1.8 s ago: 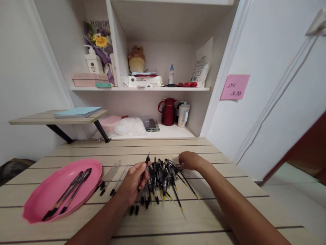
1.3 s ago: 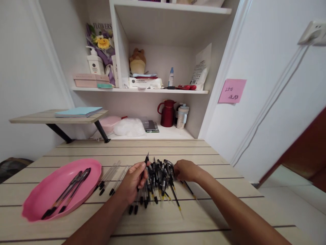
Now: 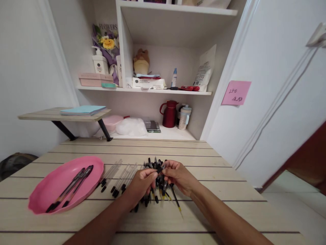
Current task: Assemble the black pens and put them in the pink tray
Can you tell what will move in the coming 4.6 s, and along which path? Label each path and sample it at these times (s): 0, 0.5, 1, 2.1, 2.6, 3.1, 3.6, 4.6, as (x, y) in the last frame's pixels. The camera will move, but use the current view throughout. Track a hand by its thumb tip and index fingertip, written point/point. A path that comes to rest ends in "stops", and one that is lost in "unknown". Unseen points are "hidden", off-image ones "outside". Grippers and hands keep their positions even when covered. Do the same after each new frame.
left hand: (157, 174)/(160, 173) (157, 175)/(159, 173) (156, 174)/(159, 172) (155, 174)/(159, 175) (157, 176)/(160, 177) (157, 173)/(162, 177) (158, 174)/(162, 178) (160, 175)/(163, 180)
right hand: (163, 172)/(163, 168) (163, 171)/(162, 168) (165, 171)/(162, 167) (168, 164)/(163, 165) (165, 167)/(159, 168) (164, 171)/(160, 167) (166, 167)/(165, 167) (167, 167)/(164, 165)

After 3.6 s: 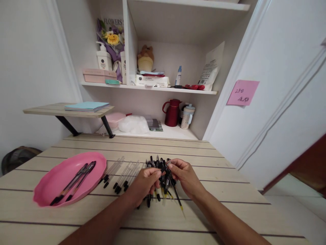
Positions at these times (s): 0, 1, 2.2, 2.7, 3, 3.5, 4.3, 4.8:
left hand: (161, 172)/(165, 177) (163, 173)/(166, 179) (163, 173)/(165, 180) (163, 174)/(167, 178) (163, 174)/(166, 178) (162, 174)/(166, 178) (156, 167)/(160, 171) (157, 168)/(161, 173)
right hand: (169, 165)/(168, 165) (171, 165)/(167, 163) (168, 169)/(166, 166) (168, 168)/(168, 167) (169, 168)/(169, 168) (169, 168)/(166, 165) (179, 169)/(178, 168) (177, 176)/(177, 172)

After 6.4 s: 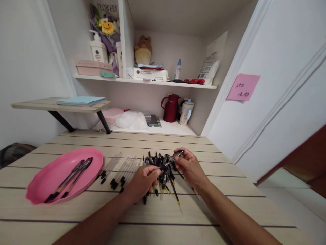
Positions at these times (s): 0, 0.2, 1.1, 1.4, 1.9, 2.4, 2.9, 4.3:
black pen with clear barrel: (158, 171) (159, 171) (160, 172) (159, 169) (151, 163) (73, 178) (78, 176) (78, 176)
clear and black pen cap: (178, 154) (169, 162) (168, 166) (165, 161) (158, 156) (83, 164) (88, 163) (88, 163)
clear pen barrel: hidden hidden hidden hidden hidden (135, 185) (138, 184) (152, 174)
left hand: (160, 171)/(163, 175) (160, 173)/(164, 176) (160, 178)/(160, 186) (160, 172)/(162, 176) (154, 167)/(153, 164) (75, 165)/(73, 168) (140, 167)/(142, 167) (155, 176)/(153, 171)
right hand: (175, 158)/(175, 153) (166, 168)/(167, 162) (168, 166)/(165, 161) (177, 155)/(172, 151) (167, 165)/(165, 169) (166, 167)/(165, 170) (171, 161)/(170, 165) (184, 173)/(185, 175)

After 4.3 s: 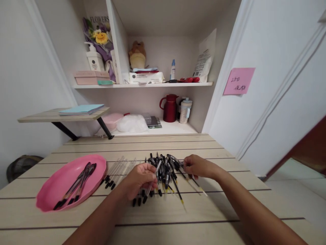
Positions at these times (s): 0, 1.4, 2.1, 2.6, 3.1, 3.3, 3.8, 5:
clear pen barrel: (154, 176) (156, 177) (155, 174) (150, 167) (151, 168) (156, 172) stops
black ink refill: (194, 179) (176, 156) (159, 166) (153, 159) (155, 161) (160, 166) (162, 169) hidden
black pen grip sleeve: hidden hidden hidden hidden (177, 169) (175, 157) (172, 156) (163, 166)
left hand: (157, 177)/(155, 172) (159, 180)/(161, 174) (157, 172)/(160, 170) (151, 165)/(156, 161) (153, 168)/(158, 163) (156, 172)/(161, 168) (158, 175)/(163, 172) (159, 174)/(162, 166)
right hand: (186, 172)/(187, 173) (185, 148)/(186, 149) (176, 155)/(175, 156) (178, 173)/(175, 174) (177, 173)/(179, 176) (173, 160)/(174, 161) (174, 158)/(173, 156) (164, 167)/(170, 174)

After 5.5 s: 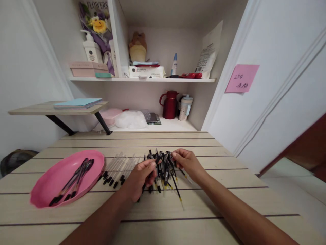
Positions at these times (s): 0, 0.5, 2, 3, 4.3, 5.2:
black pen grip sleeve: (158, 162) (157, 162) (156, 163) (158, 165) (162, 168) (162, 168)
left hand: (155, 164)/(159, 163) (154, 163)/(157, 166) (153, 163)/(157, 165) (154, 165)/(158, 168) (160, 170)/(163, 173) (161, 171)/(164, 171)
right hand: (172, 155)/(172, 158) (188, 156)/(185, 156) (177, 174)/(175, 174) (177, 174)/(177, 175) (167, 165)/(166, 161) (167, 164)/(166, 162)

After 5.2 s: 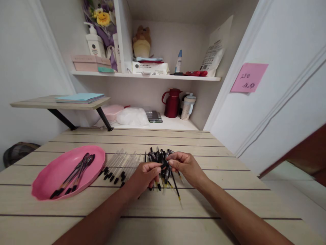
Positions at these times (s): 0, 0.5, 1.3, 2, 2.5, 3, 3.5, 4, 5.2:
clear and black pen cap: hidden hidden hidden hidden (184, 155) (185, 156) (182, 158) (174, 156) (166, 164)
left hand: (162, 169)/(165, 168) (163, 172)/(166, 168) (160, 170)/(164, 167) (158, 169)/(163, 166) (158, 168)/(160, 166) (158, 168)/(160, 165) (157, 168)/(158, 165) (157, 168)/(160, 167) (158, 174)/(161, 168)
right hand: (169, 162)/(167, 160) (168, 162)/(176, 171) (169, 166)/(168, 163) (173, 160)/(170, 158) (188, 159)/(186, 158) (189, 160)/(186, 160) (189, 162)/(188, 160) (178, 158)/(175, 154) (169, 166)/(164, 162)

